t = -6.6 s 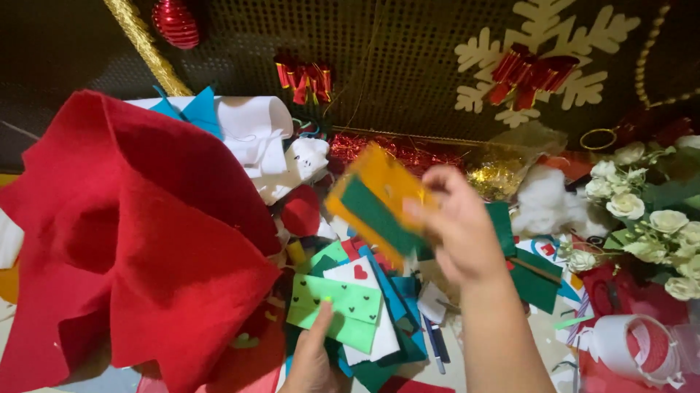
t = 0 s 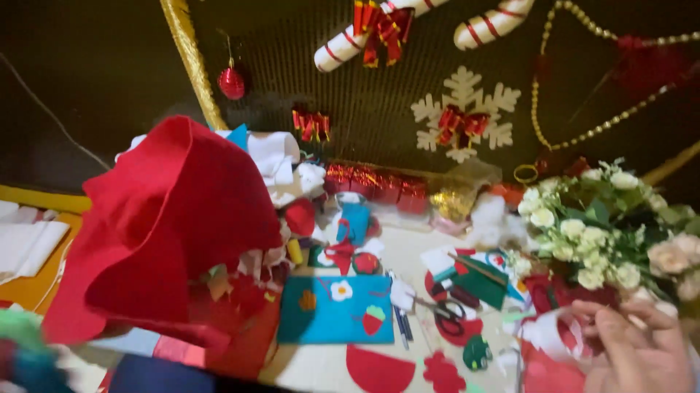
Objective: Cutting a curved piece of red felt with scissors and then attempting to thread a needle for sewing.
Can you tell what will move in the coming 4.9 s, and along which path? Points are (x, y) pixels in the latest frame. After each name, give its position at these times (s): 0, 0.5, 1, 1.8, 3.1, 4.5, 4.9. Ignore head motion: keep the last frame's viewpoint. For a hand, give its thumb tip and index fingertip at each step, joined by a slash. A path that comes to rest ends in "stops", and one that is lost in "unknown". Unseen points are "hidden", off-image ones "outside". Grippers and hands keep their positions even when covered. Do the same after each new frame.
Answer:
right hand: (605, 327)/(625, 312) outside outside outside outside outside outside

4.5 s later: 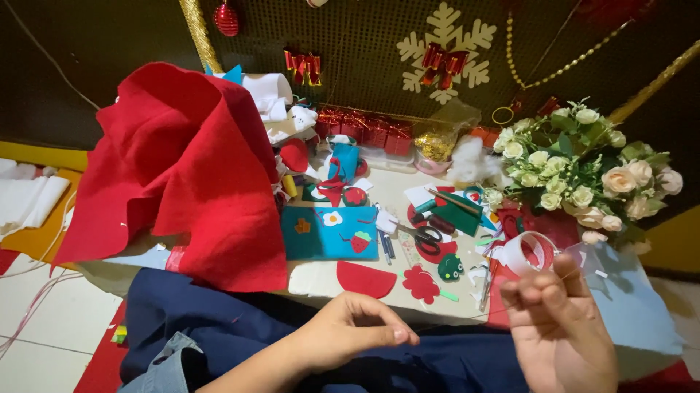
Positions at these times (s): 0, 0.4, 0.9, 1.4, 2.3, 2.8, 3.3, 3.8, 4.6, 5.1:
sewing needle: hidden hidden hidden (559, 262) hidden hidden hidden hidden hidden (420, 307)
left hand: (399, 334)/(404, 337) (354, 282)/(362, 271) (418, 362)/(422, 350) (386, 347)/(394, 346) (414, 356)/(418, 323) (402, 361)/(411, 364) (375, 365)/(387, 348) (350, 304)/(357, 301) (382, 297)/(388, 283) (400, 328)/(404, 316)
right hand: (549, 297)/(560, 261) (543, 290)/(565, 275) (496, 301)/(510, 281) (554, 282)/(575, 267) (508, 288)/(526, 275) (536, 276)/(548, 264) (492, 276)/(505, 265) (500, 272)/(513, 261) (472, 288)/(466, 255) (433, 301)/(427, 298)

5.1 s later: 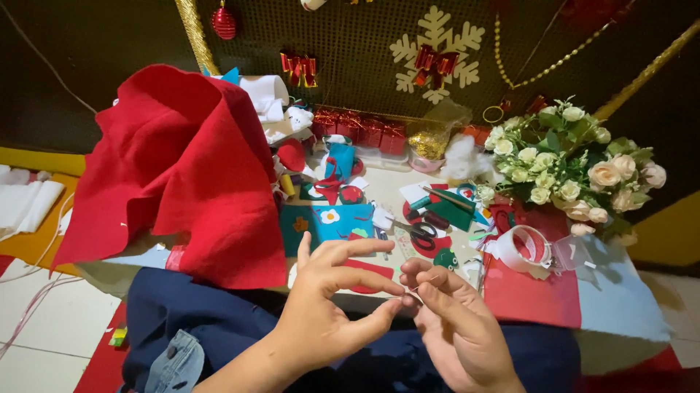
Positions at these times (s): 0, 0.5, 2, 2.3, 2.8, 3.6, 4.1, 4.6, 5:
large red felt sheet: (175, 175) (175, 175) (182, 153) (178, 156) stops
maroon thread spool: (435, 221) (435, 221) (443, 207) (434, 215) (400, 243) (397, 241) (395, 240) (392, 252) (412, 257)
left hand: (395, 314)/(398, 302) (394, 313)/(387, 309) (293, 191)/(298, 150) (317, 203)/(303, 146) (387, 253)/(391, 253) (372, 241)/(375, 242) (385, 258)/(380, 260) (379, 256)/(373, 253) (373, 249)/(370, 252)
right hand: (426, 289)/(420, 286) (413, 295)/(401, 288) (449, 217)/(454, 219) (450, 216)/(426, 222) (417, 248)/(384, 254) (415, 250)/(383, 259) (409, 250)/(383, 259) (411, 257)/(380, 262) (420, 245)/(403, 262)

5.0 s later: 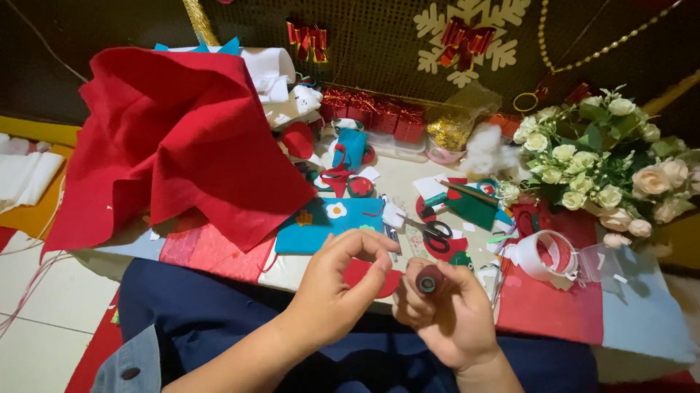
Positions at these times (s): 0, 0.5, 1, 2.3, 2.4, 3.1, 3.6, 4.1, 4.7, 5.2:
maroon thread spool: (430, 282) (434, 291) (429, 296) (468, 265) (475, 274) (475, 387) (509, 381) (587, 324) (628, 327) (623, 315)
left hand: (385, 269)/(381, 272) (399, 287)/(409, 242) (393, 286)/(394, 283) (350, 246)/(350, 241) (351, 253)/(352, 241) (338, 262)/(342, 251) (338, 257)/(341, 246) (339, 258)/(341, 248) (333, 257)/(334, 248) (254, 232)/(245, 211)
right hand: (439, 262)/(417, 280) (447, 263)/(423, 292) (442, 265)/(432, 298) (493, 262)/(475, 257) (497, 268)/(479, 266) outside/(503, 391) outside (597, 328)/(584, 327) (646, 326)/(628, 331) (645, 311)/(635, 314)

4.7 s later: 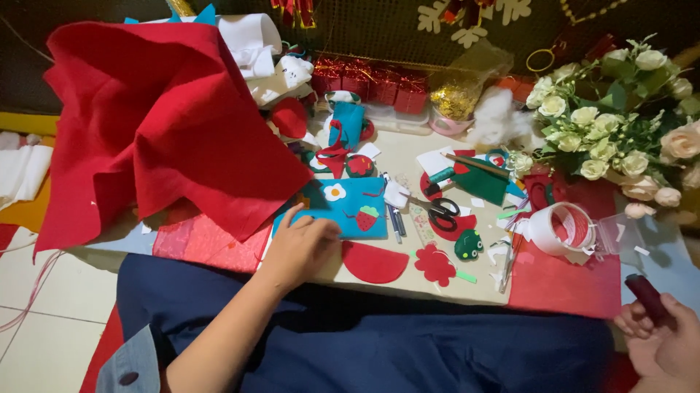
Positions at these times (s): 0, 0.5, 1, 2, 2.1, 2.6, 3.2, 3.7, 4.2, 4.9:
maroon thread spool: (649, 299) (644, 287) (547, 197) (515, 217) stops
sewing needle: hidden hidden hidden (423, 320) (440, 310) (403, 308) (383, 300) (369, 294) hidden hidden
left hand: (333, 242)/(334, 232) (248, 222)/(236, 200) (28, 204)/(3, 196) (381, 341)/(373, 315) (387, 341)/(385, 309) (393, 327)/(390, 317) (384, 312)/(382, 309) (346, 286)/(342, 283) (331, 297)/(323, 285) (400, 368)/(391, 362)
right hand: (669, 298)/(648, 303) (668, 282)/(657, 285) (572, 197)/(564, 203) (442, 327)/(452, 323) (445, 326)/(450, 320) (411, 311)/(413, 309) (395, 315)/(390, 284) (388, 306)/(379, 298) (456, 329)/(453, 330) (465, 364)/(455, 361)

